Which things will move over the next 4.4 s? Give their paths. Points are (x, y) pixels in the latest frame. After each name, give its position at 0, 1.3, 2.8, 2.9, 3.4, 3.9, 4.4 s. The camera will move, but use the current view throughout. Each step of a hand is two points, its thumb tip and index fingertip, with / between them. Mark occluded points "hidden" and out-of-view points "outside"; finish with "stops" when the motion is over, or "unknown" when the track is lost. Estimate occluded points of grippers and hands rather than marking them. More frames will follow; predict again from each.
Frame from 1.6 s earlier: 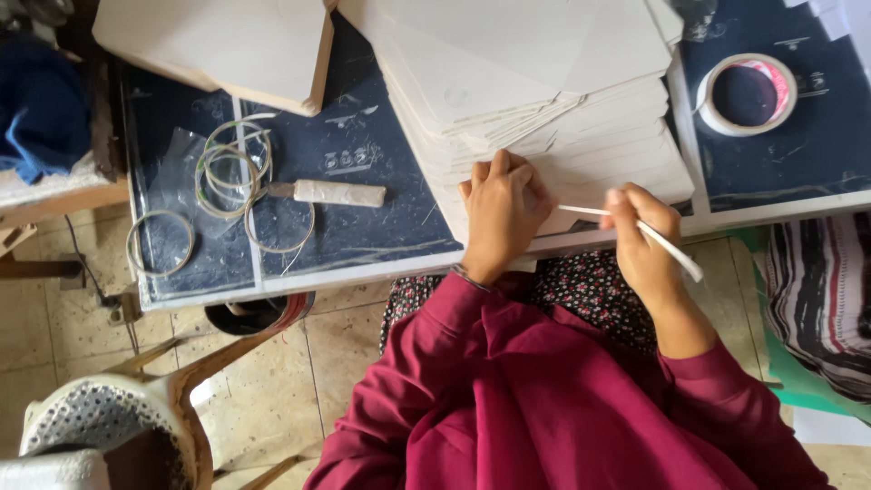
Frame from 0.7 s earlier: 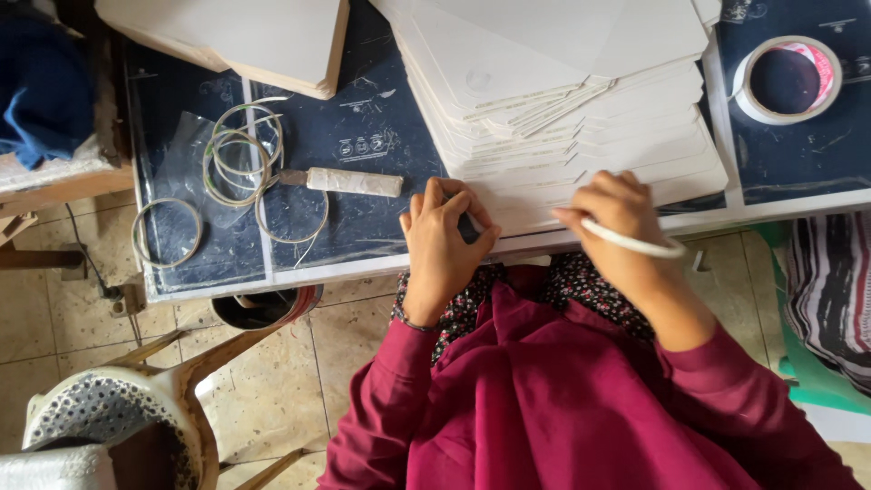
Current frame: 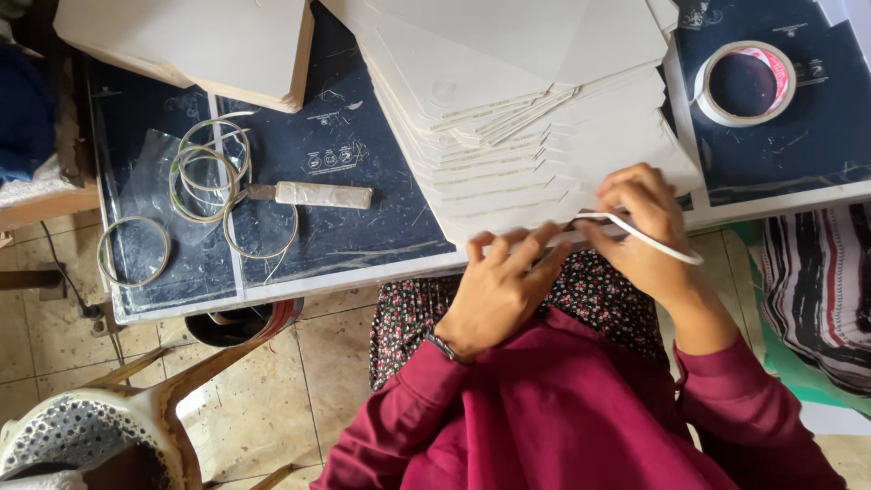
thin white tape roll: (653, 241) (611, 237) (655, 251) (646, 254) (651, 246) (653, 260) (579, 242)
left hand: (554, 269)/(569, 246) (466, 203)/(466, 196) (554, 276)/(561, 246) (549, 288)/(562, 247) (537, 212)/(533, 202) (537, 206)/(526, 201) (449, 240)/(441, 234)
right hand: (579, 220)/(605, 217) (527, 223)/(542, 244) (612, 204)/(612, 219) (605, 201)/(607, 222) (590, 190)/(582, 198) (611, 194)/(608, 234) (497, 224)/(516, 249)

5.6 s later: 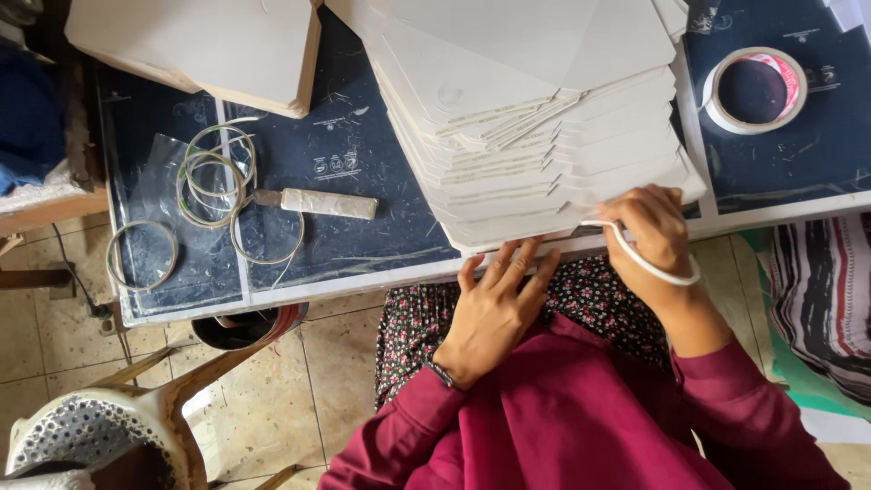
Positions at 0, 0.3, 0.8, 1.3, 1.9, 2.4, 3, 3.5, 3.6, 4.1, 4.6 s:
thin white tape roll: (655, 259) (650, 243) (651, 295) (588, 249) (663, 239) (664, 252) (658, 252) (663, 264) (636, 244) (580, 246) (667, 238)
left hand: (540, 290)/(557, 256) (544, 258)/(542, 246) (554, 219)/(540, 215) (449, 242)/(443, 239) (471, 256)/(451, 245) (556, 276)/(573, 252) (543, 213)/(535, 207) (537, 211)/(530, 204) (505, 183)/(501, 175) (466, 256)/(450, 247) (481, 251)/(489, 250)
right hand: (609, 208)/(607, 225) (578, 211)/(588, 212) (627, 229)/(617, 252) (502, 231)/(523, 255) (581, 214)/(604, 228) (577, 226)/(611, 227) (592, 195)/(587, 206) (606, 204)/(605, 240) (553, 221)/(561, 247) (500, 225)/(523, 248) (569, 220)/(608, 229)

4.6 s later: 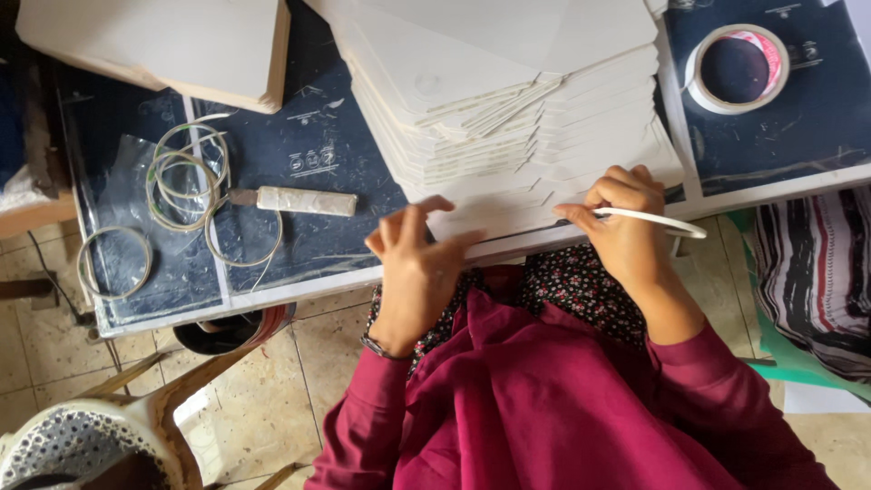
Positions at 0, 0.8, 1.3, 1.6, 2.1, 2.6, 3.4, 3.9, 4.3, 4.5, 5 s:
thin white tape roll: (653, 222) (633, 222) (642, 266) (627, 229) (566, 230) (655, 217) (629, 243) (645, 248) (664, 255) (604, 218) (564, 231)
left hand: (465, 243)/(474, 242) (525, 247)/(534, 240) (536, 201)/(522, 197) (498, 182)/(498, 173) (443, 247)/(431, 240) (454, 248)/(436, 243) (540, 288)/(542, 244) (536, 208)/(522, 204) (531, 206)/(519, 197) (442, 201)/(441, 193) (448, 246)/(435, 239)
right hand: (554, 207)/(594, 215) (561, 191)/(572, 197) (594, 207)/(595, 228) (539, 210)/(555, 230) (483, 223)/(505, 242) (565, 203)/(589, 214) (585, 180)/(585, 204) (590, 190)/(587, 180) (606, 198)/(606, 233) (517, 221)/(526, 239) (480, 220)/(497, 241)

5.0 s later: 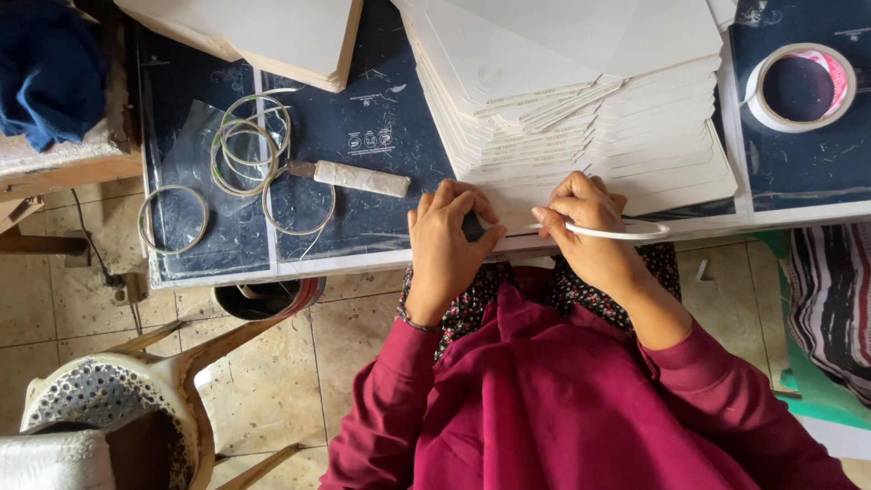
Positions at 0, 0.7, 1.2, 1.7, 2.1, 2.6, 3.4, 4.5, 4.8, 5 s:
thin white tape roll: (618, 230) (702, 229) (696, 252) (691, 241) (700, 270) (690, 245) (627, 252) (686, 233) (696, 262) (696, 284)
left hand: (499, 234)/(488, 226) (570, 245)/(583, 222) (587, 287)/(598, 253) (581, 246)/(580, 253) (592, 207)/(579, 200) (566, 182)/(562, 174) (504, 240)/(491, 230) (578, 249)/(577, 247) (587, 207)/(574, 200) (590, 207)/(575, 201)
right hand: (534, 212)/(547, 235) (597, 211)/(640, 218) (644, 192)/(647, 214) (625, 198)/(632, 211) (661, 199)/(659, 216) (607, 210)/(614, 235) (556, 221)/(575, 231) (622, 193)/(624, 200) (650, 192)/(644, 190) (664, 215)/(651, 236)

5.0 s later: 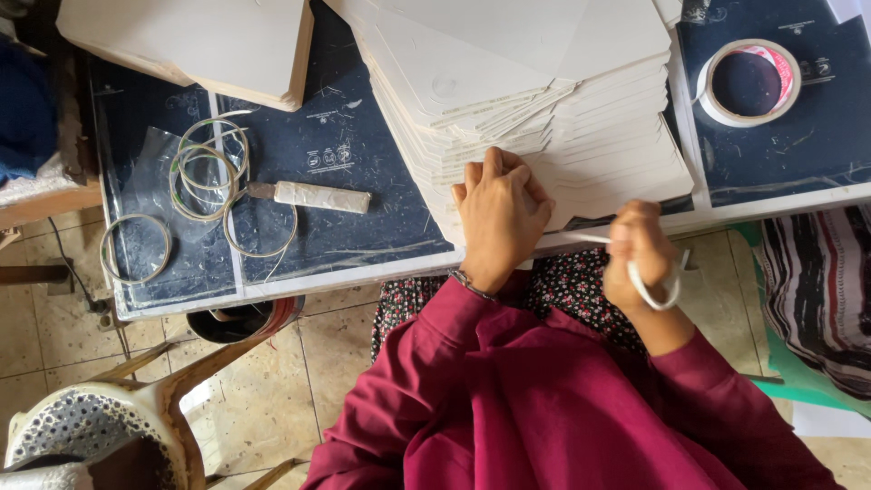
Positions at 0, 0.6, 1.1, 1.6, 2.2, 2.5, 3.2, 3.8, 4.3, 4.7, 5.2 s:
thin white tape roll: (653, 284) (576, 243) (642, 237) (646, 248) (651, 250) (652, 269) (567, 251) (662, 231) (661, 255) (647, 240) (645, 272)
left hand: (550, 213)/(534, 207) (443, 240)/(441, 234) (462, 248)/(446, 239) (547, 260)/(562, 237) (539, 220)/(543, 212) (550, 215)/(535, 208) (449, 243)/(445, 236) (465, 248)/(467, 244) (539, 278)/(548, 251) (526, 232)/(532, 226) (543, 212)/(527, 208)
right hand: (618, 218)/(609, 238) (494, 227)/(517, 249) (563, 213)/(582, 224) (563, 224)/(599, 223) (577, 208)/(582, 210) (608, 202)/(607, 212) (489, 222)/(509, 246) (571, 213)/(602, 222) (601, 201)/(609, 220) (568, 210)/(578, 202) (594, 216)/(606, 237)

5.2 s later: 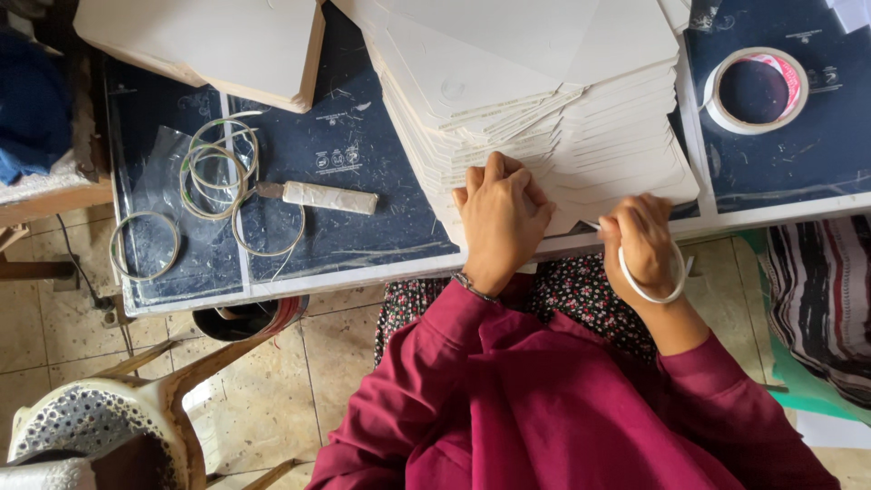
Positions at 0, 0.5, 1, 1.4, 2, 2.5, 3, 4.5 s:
thin white tape roll: (651, 275) (582, 252) (618, 247) (656, 239) (638, 241) (648, 275) (654, 273) (655, 244)
left hand: (549, 214)/(533, 209) (447, 238)/(440, 233) (467, 251)/(450, 243) (523, 258)/(538, 232) (539, 264)/(542, 254) (554, 217)/(537, 212) (551, 217)/(534, 211) (482, 249)/(486, 246)
right hand: (600, 218)/(612, 239) (503, 226)/(526, 248) (544, 218)/(564, 232) (563, 216)/(602, 229) (590, 190)/(586, 206) (606, 217)/(608, 234) (610, 207)/(610, 243) (567, 219)/(600, 231)

